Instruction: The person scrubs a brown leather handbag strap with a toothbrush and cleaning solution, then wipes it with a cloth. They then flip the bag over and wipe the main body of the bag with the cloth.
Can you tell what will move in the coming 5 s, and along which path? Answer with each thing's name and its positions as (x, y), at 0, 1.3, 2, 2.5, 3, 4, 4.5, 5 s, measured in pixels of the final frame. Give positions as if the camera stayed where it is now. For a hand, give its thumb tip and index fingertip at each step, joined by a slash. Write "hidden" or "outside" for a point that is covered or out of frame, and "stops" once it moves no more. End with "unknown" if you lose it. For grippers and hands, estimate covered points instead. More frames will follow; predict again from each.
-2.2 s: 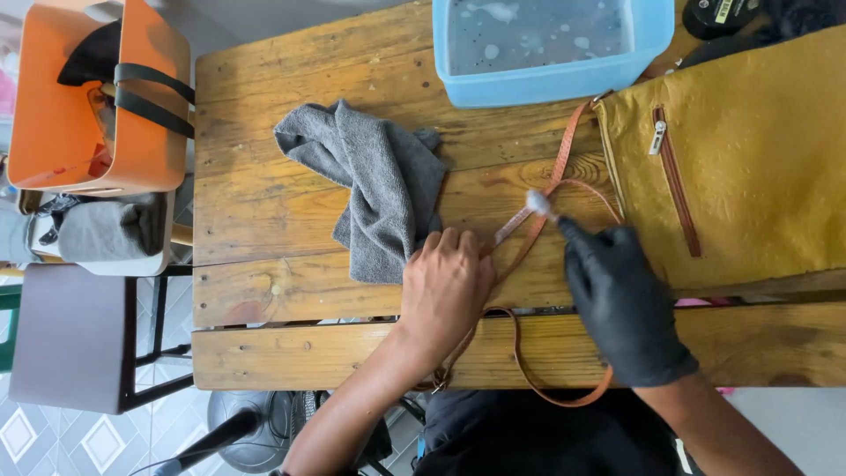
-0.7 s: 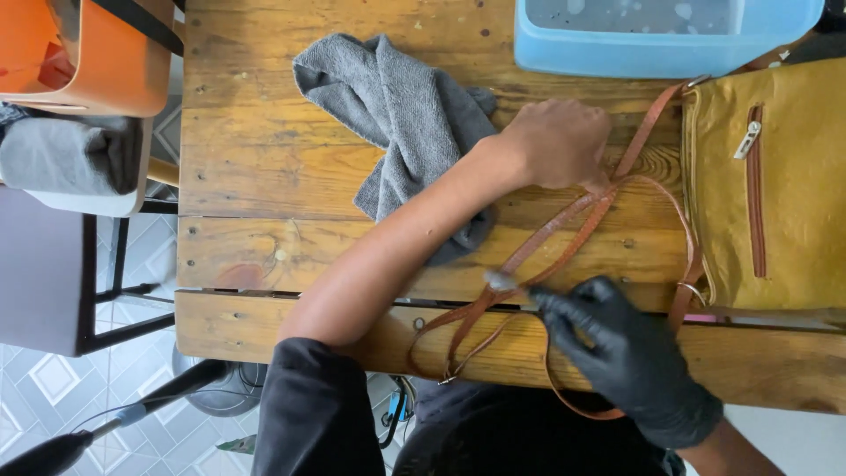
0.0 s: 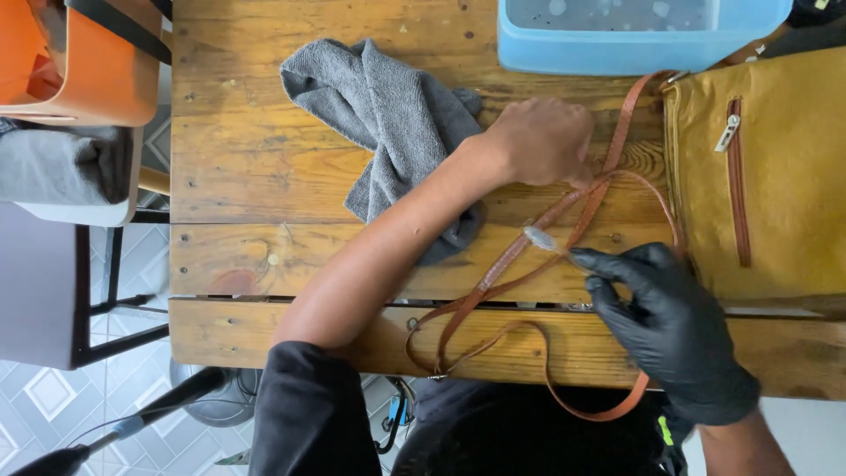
clear toothbrush: (555, 247) (640, 122) (773, 82) (772, 69) (746, 71) (640, 55) outside (693, 27)
grey cleaning cloth: (394, 136) (588, 229) (513, 266) (401, 245) (508, 149) (391, 165) stops
brown leather handbag strap: (531, 235) (568, 333) (651, 196) (617, 194) (656, 177) (642, 228) (586, 164) (594, 179)
left hand: (589, 185)/(564, 176) (681, 230)/(644, 167) (526, 314)/(501, 292) (391, 242)/(380, 222) (572, 240)/(579, 205) (657, 165)/(640, 162) (550, 88)/(556, 95) (570, 111)/(548, 69)
right hand: (596, 285)/(580, 250) (645, 174)/(663, 180) (731, 137)/(753, 151) (746, 123)/(747, 134) (734, 137)/(730, 128) (644, 113)/(653, 124) outside (729, 27)/(735, 23)

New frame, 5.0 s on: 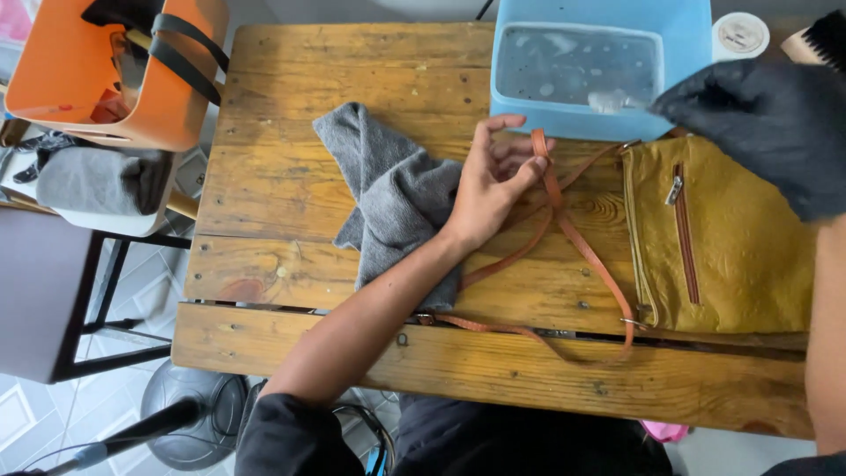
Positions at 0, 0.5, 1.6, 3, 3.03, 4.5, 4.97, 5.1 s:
clear toothbrush: (632, 104) (592, 229) (583, 243) (639, 280) (635, 277) (614, 264) (578, 243) (588, 221)
brown leather handbag strap: (560, 214) (563, 236) (562, 221) (568, 223) (567, 226) (557, 215) stops
left hand: (540, 159)/(524, 127) (526, 159)/(533, 133) (521, 167)/(521, 143) (514, 160)/(511, 134) (512, 159)/(509, 133) (497, 146)/(488, 122) stops
right hand: (657, 106)/(662, 104) (628, 226)/(615, 215) (618, 238)/(607, 227) (668, 268)/(659, 269) (667, 261)/(655, 259) (647, 257)/(644, 258) (612, 234)/(609, 224) (624, 222)/(620, 207)

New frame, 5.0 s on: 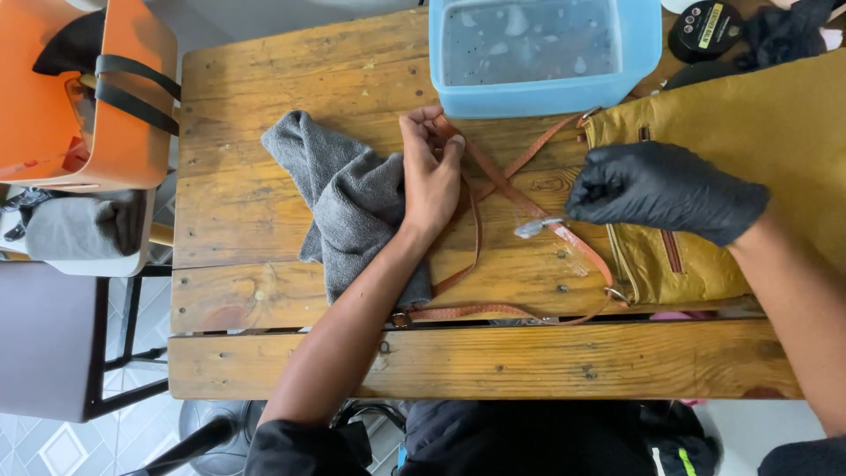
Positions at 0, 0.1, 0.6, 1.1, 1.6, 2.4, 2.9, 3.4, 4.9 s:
clear toothbrush: (549, 223) (552, 200) (557, 179) (541, 155) (488, 181) (530, 216) (536, 217) (542, 204) (500, 160)
brown leather handbag strap: (521, 201) (518, 197) (530, 215) (518, 208) (507, 215) (503, 206) (505, 202) (502, 211) (513, 218)
left hand: (455, 137)/(440, 113) (454, 137)/(440, 114) (478, 144)/(469, 121) (456, 167)/(461, 157) (436, 168)/(441, 166) (435, 164)/(440, 160) (435, 162)/(444, 157) (436, 161)/(439, 158) (448, 176)/(464, 178)
right hand: (580, 209)/(578, 198) (588, 196)/(583, 181) (582, 176)/(591, 155) (590, 149)/(556, 137) (512, 178)/(498, 167) (552, 202)/(558, 213) (554, 203)/(584, 199) (564, 193)/(588, 198) (532, 168)/(524, 162)

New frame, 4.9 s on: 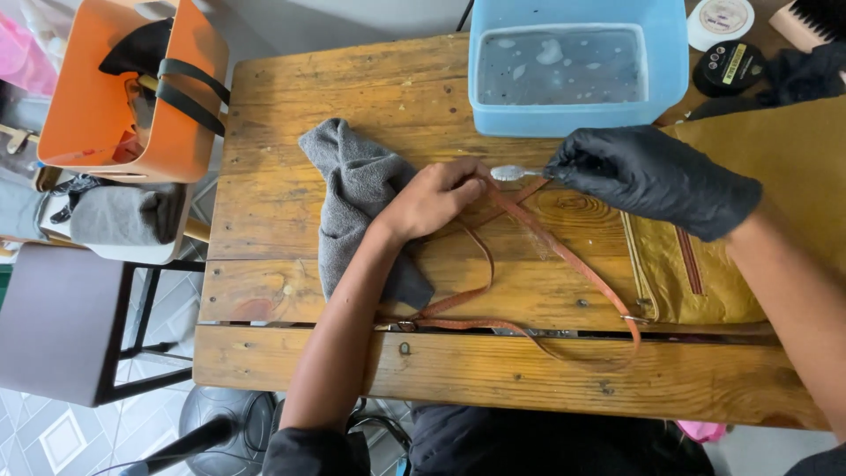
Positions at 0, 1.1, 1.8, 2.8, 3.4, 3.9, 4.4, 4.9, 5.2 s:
clear toothbrush: (529, 172) (553, 270) (519, 286) (531, 269) (570, 233) (495, 293) (503, 281) (549, 250) (540, 257)
brown leather handbag strap: (537, 229) (528, 257) (532, 246) (542, 241) (518, 255) (519, 251) (521, 248) (514, 256) (518, 254)
left hand: (478, 185)/(491, 189) (498, 300)/(497, 307) (492, 301)/(495, 293) (495, 298)/(498, 293) (467, 297)/(462, 286) (469, 299)/(458, 305) stops
right hand: (559, 181)/(551, 175) (581, 317)/(568, 278) (552, 334)/(541, 291) (555, 325)/(547, 280) (592, 287)/(585, 247) (523, 337)/(512, 303) (529, 328)/(518, 287) (566, 300)/(557, 257) (561, 310)/(550, 271)

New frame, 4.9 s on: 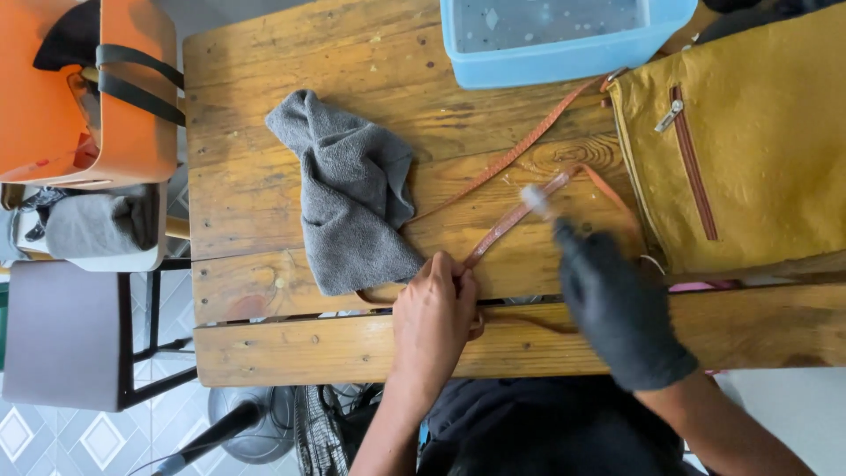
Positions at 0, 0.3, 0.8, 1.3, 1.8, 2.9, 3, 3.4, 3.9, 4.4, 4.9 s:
clear toothbrush: (546, 212) (537, 221) (531, 228) (553, 211) (538, 217) (556, 198) (558, 197) (490, 264) (495, 263) (513, 235) (600, 151)
brown leather handbag strap: (509, 222) (513, 219) (536, 202) (514, 220) (511, 223) (519, 214) (513, 218) (507, 214) (505, 212) (517, 204) (503, 188)
left hand: (465, 275)/(454, 283) (465, 274)/(454, 281) (494, 247)/(487, 252) (482, 277)/(468, 246) (477, 277)/(473, 258) (484, 282)/(475, 250) (461, 292)/(454, 262) (464, 289)/(458, 299) (464, 285)/(458, 297) (470, 288)/(453, 298) (314, 200)/(313, 157)
right hand: (569, 262)/(556, 218) (563, 274)/(549, 234) (567, 278)/(551, 239) (587, 264)/(569, 223) (574, 265)/(554, 227) (582, 250)/(571, 210) (586, 250)/(574, 208) (530, 309)/(508, 272) (535, 302)/(513, 261) (552, 279)/(533, 243) (604, 200)/(616, 193)

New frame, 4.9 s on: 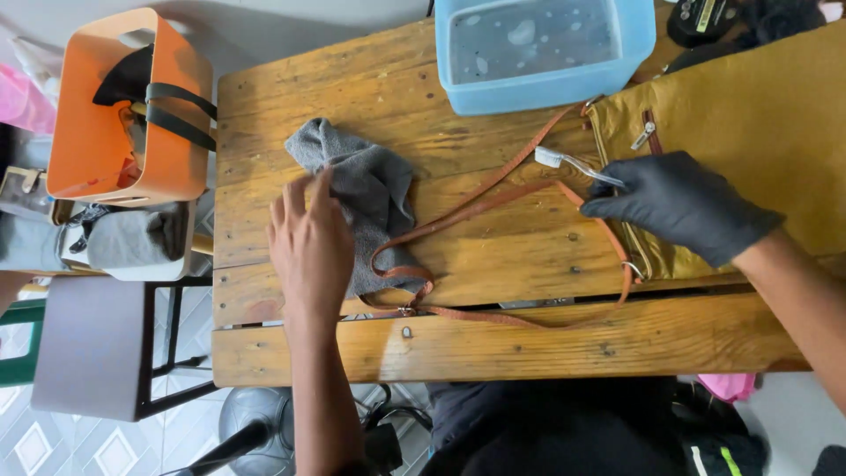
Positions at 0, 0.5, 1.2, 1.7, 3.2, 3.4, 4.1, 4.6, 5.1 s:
clear toothbrush: (582, 167) (577, 159) (579, 177) (659, 138) (677, 68) (598, 36) outside (649, 17) (571, 207)
grey cleaning cloth: (368, 196) (211, 139) (597, 249) (468, 285) (309, 177) stops
brown leather handbag strap: (496, 201) (502, 187) (470, 203) (552, 216) (456, 203) (446, 219) (441, 221) (445, 226) (452, 214)
left hand: (325, 207)/(326, 171) (227, 165)/(233, 159) (573, 237)/(560, 207) (449, 259)/(425, 261) (443, 262)/(435, 261) (422, 269)/(423, 275) (434, 346)/(424, 318) (419, 321)/(409, 330) (396, 259)/(406, 244)
right hand: (586, 210)/(599, 204) (598, 201)/(584, 197) (611, 199)/(585, 178) (636, 190)/(658, 199) (699, 91)/(689, 100) (630, 49)/(620, 36) outside (670, 35)/(667, 27) (595, 254)/(588, 233)

